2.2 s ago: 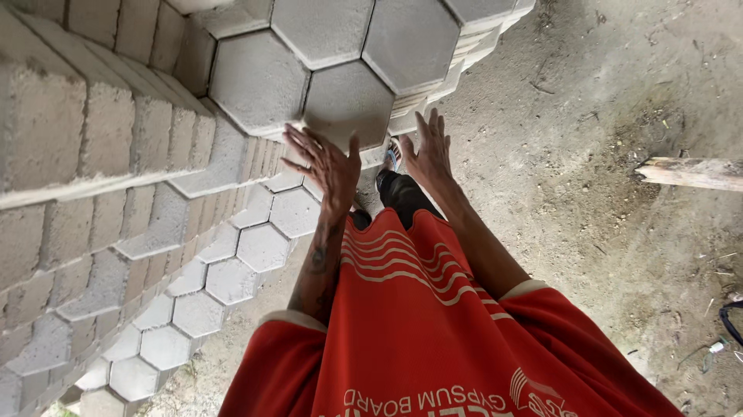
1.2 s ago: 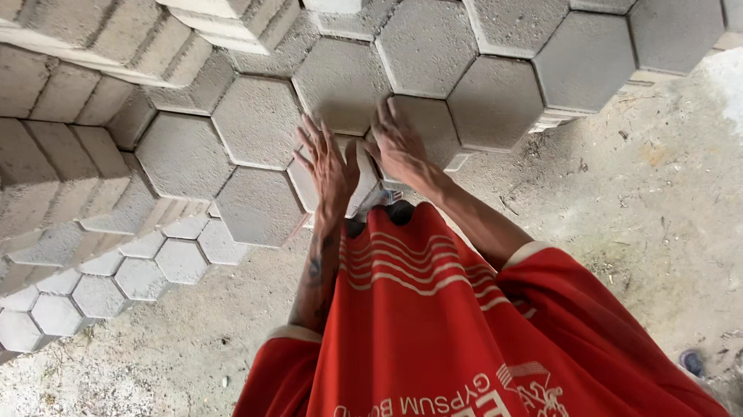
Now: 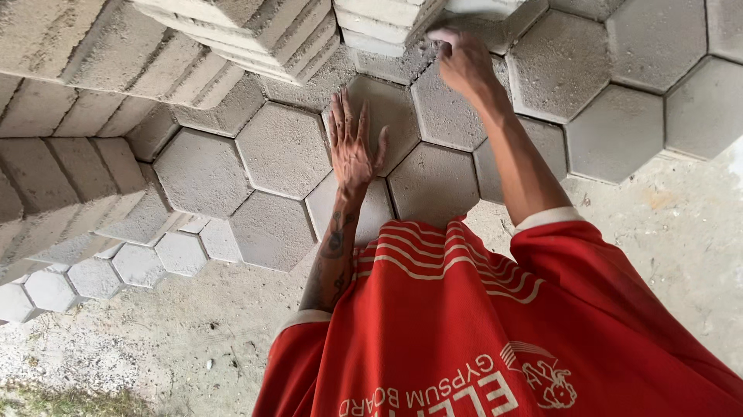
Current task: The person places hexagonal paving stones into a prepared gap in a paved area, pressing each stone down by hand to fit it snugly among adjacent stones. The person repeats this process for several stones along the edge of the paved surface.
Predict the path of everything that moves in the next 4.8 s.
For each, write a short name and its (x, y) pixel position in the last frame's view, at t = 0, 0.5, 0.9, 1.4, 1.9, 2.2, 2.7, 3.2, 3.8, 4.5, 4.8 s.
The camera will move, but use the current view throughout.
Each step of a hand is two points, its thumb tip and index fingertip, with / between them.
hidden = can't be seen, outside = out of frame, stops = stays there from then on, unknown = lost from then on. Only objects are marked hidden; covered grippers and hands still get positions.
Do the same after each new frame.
left hand: (386, 127)/(365, 97) (386, 127)/(369, 99) (387, 127)/(369, 100) (386, 127)/(370, 101) (436, 119)/(437, 86) (419, 126)/(422, 95) (400, 125)/(403, 103) (401, 130)/(404, 108) (376, 171)/(382, 151) (387, 147)/(393, 130) (372, 139)/(379, 121)
right hand: (446, 47)/(432, 34) (437, 45)/(443, 42) (444, 60)/(426, 63) (421, 79)/(419, 85) (518, 68)/(521, 54) (507, 69)/(512, 42) (493, 78)/(500, 69) (497, 70)/(503, 62) (501, 105)/(509, 101) (467, 82)/(473, 80) (446, 54)/(449, 52)

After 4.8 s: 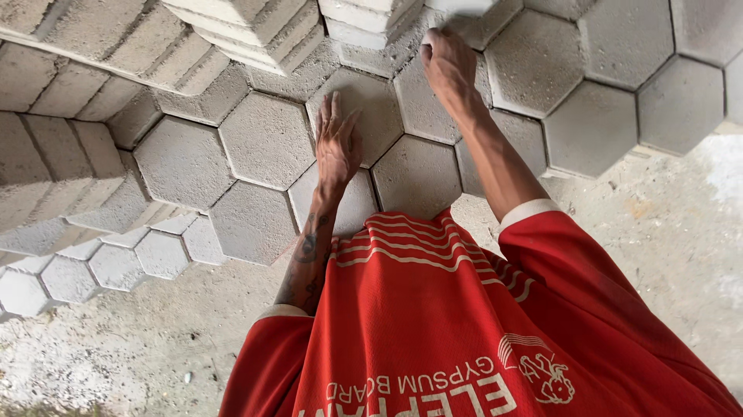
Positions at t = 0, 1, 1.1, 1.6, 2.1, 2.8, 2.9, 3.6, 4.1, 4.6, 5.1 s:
left hand: (352, 126)/(359, 108) (360, 118)/(368, 97) (364, 112)/(372, 93) (361, 116)/(370, 97) (369, 111)/(374, 89) (337, 117)/(338, 93) (336, 117)/(336, 94) (337, 123)/(339, 98) (340, 123)/(339, 96) (346, 123)/(346, 94) (382, 126)/(386, 107)
right hand: (425, 47)/(427, 45) (434, 46)/(430, 47) (425, 43)/(425, 39) (414, 49)/(423, 44) (424, 66)/(423, 66) (390, 61)/(389, 55) (395, 57)/(397, 47) (380, 59)/(384, 58) (385, 63)/(391, 62) (384, 62)/(389, 52) (441, 104)/(441, 91)

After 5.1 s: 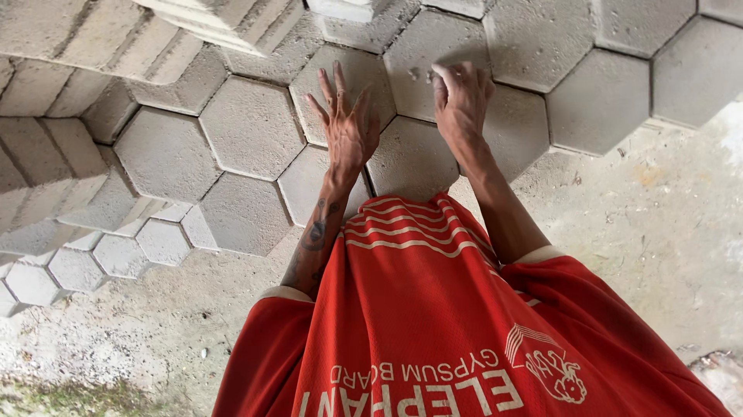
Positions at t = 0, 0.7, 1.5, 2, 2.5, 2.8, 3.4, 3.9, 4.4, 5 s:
left hand: (373, 111)/(375, 90) (365, 122)/(365, 94) (358, 158)/(359, 138) (362, 218)/(362, 199) (384, 257)/(388, 242) (377, 266)/(376, 248) (374, 221)/(365, 201) stops
right hand: (435, 82)/(435, 68) (414, 81)/(419, 71) (411, 109)/(414, 110) (428, 194)/(427, 198) (448, 237)/(456, 230) (440, 216)/(439, 202) (426, 151)/(413, 128) (432, 145)/(412, 129) (449, 171)/(423, 158) (421, 167)/(418, 185)

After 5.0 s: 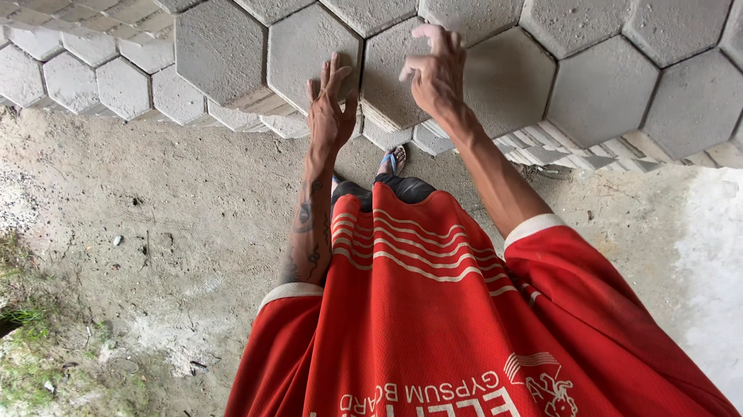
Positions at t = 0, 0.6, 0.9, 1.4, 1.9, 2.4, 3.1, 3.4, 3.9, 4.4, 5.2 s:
left hand: (352, 95)/(351, 71) (335, 86)/(342, 69) (283, 69)/(288, 52) (243, 37)/(254, 31) (228, 58)/(239, 46) (229, 123)/(237, 109) (217, 151)/(223, 139) (224, 143)/(230, 130) (177, 129)/(183, 112) (24, 71)/(48, 62) outside
right hand: (419, 60)/(409, 78) (412, 17)/outside outside outside (332, 18)/(317, 18) (322, 86)/(304, 94) (266, 92)/(285, 48) (249, 128)/(254, 106) (245, 111)/(245, 88) (117, 80)/(117, 72) outside

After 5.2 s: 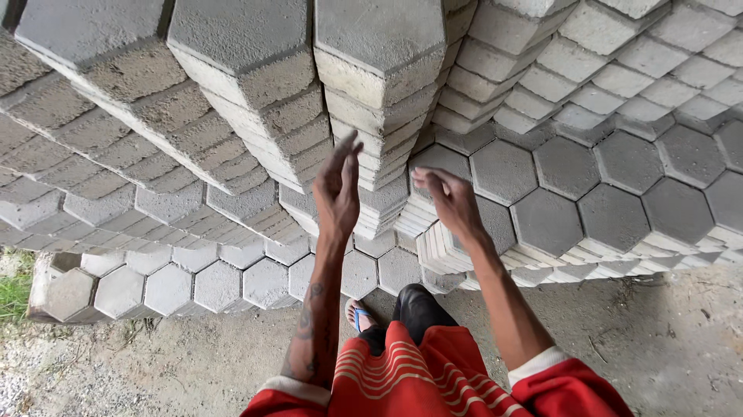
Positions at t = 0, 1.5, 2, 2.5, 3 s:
gray hexagonal paving stone: (380, 28) (378, 60) (384, 82) (390, 79) (408, 127)
left hand: (354, 154)/(357, 131) (334, 86)/(309, 65) (336, 104)/(313, 84) (343, 114)/(314, 98) (345, 148)/(334, 115)
right hand: (429, 175)/(415, 169) (446, 95)/(463, 80) (434, 45)/(430, 44) (443, 57)/(460, 22) (454, 146)/(486, 117)

